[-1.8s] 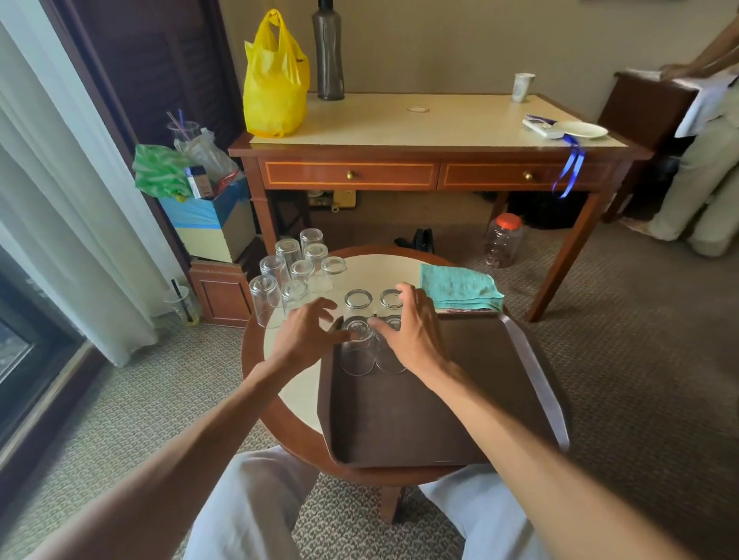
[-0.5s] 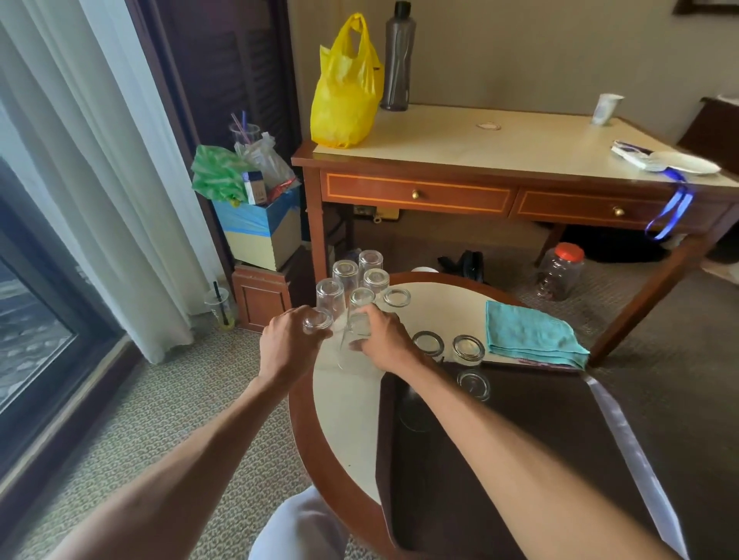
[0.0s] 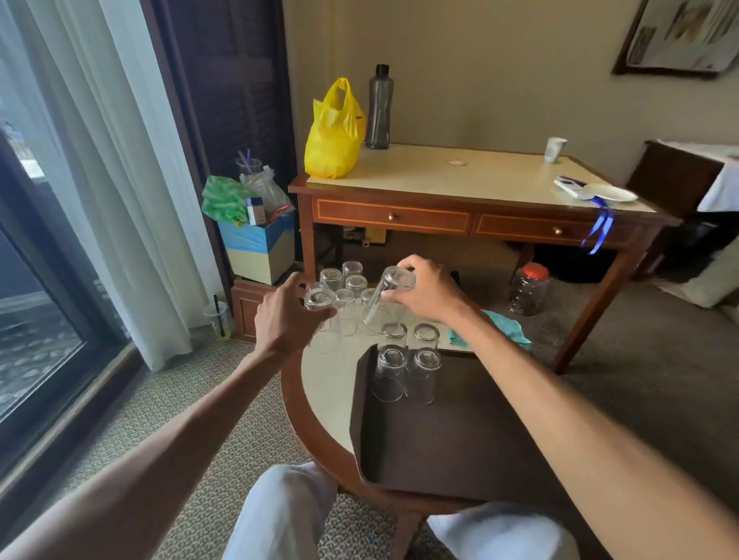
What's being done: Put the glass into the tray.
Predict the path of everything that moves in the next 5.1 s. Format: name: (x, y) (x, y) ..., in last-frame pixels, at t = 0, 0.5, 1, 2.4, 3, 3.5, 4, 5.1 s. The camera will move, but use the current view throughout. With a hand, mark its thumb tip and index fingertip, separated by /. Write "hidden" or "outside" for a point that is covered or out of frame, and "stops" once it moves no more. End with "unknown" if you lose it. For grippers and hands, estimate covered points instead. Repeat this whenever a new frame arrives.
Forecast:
clear drinking glass: (322, 315) (400, 381) (394, 406) stops
clear drinking glass: (388, 298) (461, 377) (441, 407) (432, 407) stops
clear drinking glass: (316, 290) (316, 290) (316, 290) (316, 290) (322, 301) (322, 305) (304, 328) (469, 314)
clear drinking glass: (345, 312) (345, 312) (345, 312) (345, 312) (346, 311) (342, 321) (336, 327) (507, 327)
left hand: (337, 308)/(314, 280) (418, 366)/(392, 324) (403, 407)/(399, 357) (380, 362)/(375, 348) (318, 294)/(312, 271) (324, 297)/(318, 278) (315, 324)/(305, 307) (487, 305)/(465, 288)
right hand: (382, 294)/(397, 273) (455, 380)/(460, 342) (433, 415)/(444, 375) (416, 349)/(426, 344) (355, 303)/(349, 286) (345, 309)/(337, 295) (338, 332)/(335, 310) (509, 327)/(509, 295)

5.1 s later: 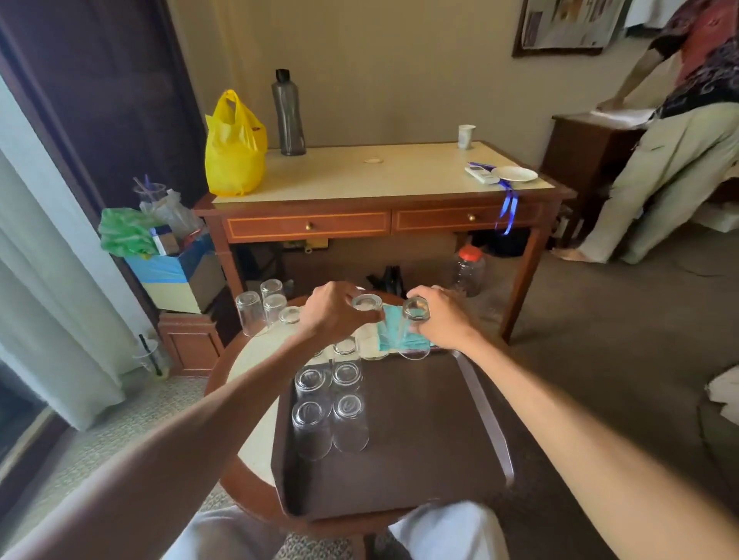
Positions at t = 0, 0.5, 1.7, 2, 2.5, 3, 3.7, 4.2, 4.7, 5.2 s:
clear drinking glass: (369, 324) (383, 351) stops
clear drinking glass: (415, 328) (416, 353) (410, 354) stops
clear drinking glass: (276, 309) (276, 309) (276, 309) (276, 309) (282, 308) (279, 324) (278, 293) (360, 322) (384, 366) (386, 385)
clear drinking glass: (291, 320) (291, 320) (291, 320) (291, 320) (298, 329) (301, 323) (336, 287) (417, 322) (425, 375) (415, 382)
left hand: (383, 313)/(364, 299) (397, 347)/(377, 329) (389, 354)/(377, 325) (345, 319)/(345, 308) (274, 309)/(282, 281) (279, 318)/(277, 292) (289, 283)/(262, 274) (381, 316)/(351, 303) (401, 357)/(377, 336) (396, 378)/(379, 349)
right hand: (411, 329)/(409, 298) (412, 357)/(412, 328) (412, 363)/(405, 332) (378, 327)/(387, 303) (288, 322)/(297, 298) (295, 325)/(302, 308) (327, 286)/(341, 266) (402, 329)/(422, 298) (418, 385)/(422, 348) (403, 390)/(408, 356)

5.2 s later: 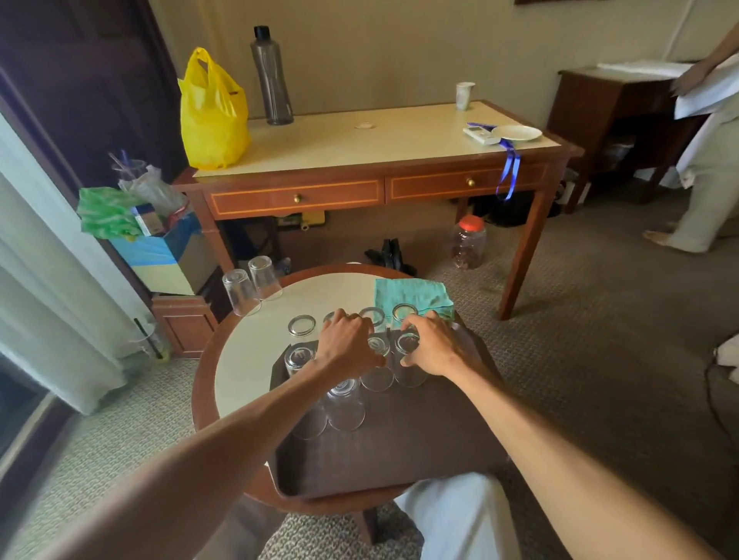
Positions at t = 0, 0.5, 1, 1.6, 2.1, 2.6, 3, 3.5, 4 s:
clear drinking glass: (241, 292) (241, 292) (241, 292) (236, 289) (231, 290) (253, 245) (364, 294) (380, 377) (381, 401)
clear drinking glass: (264, 277) (264, 277) (264, 277) (261, 276) (271, 281) (318, 232) (423, 285) (431, 370) (417, 392)
left hand: (387, 353)/(369, 323) (387, 347)/(367, 318) (261, 297)/(261, 292) (242, 289)/(224, 275) (243, 292)/(227, 285) (242, 226)/(245, 234) (370, 287)/(353, 286) (393, 380)/(375, 342) (391, 404)/(374, 365)
right hand: (395, 366)/(400, 330) (394, 356)/(400, 322) (310, 286)/(308, 281) (259, 282)/(249, 255) (266, 291)/(264, 270) (305, 230)/(332, 208) (412, 290)/(433, 261) (409, 384)/(432, 342) (404, 414)/(410, 364)

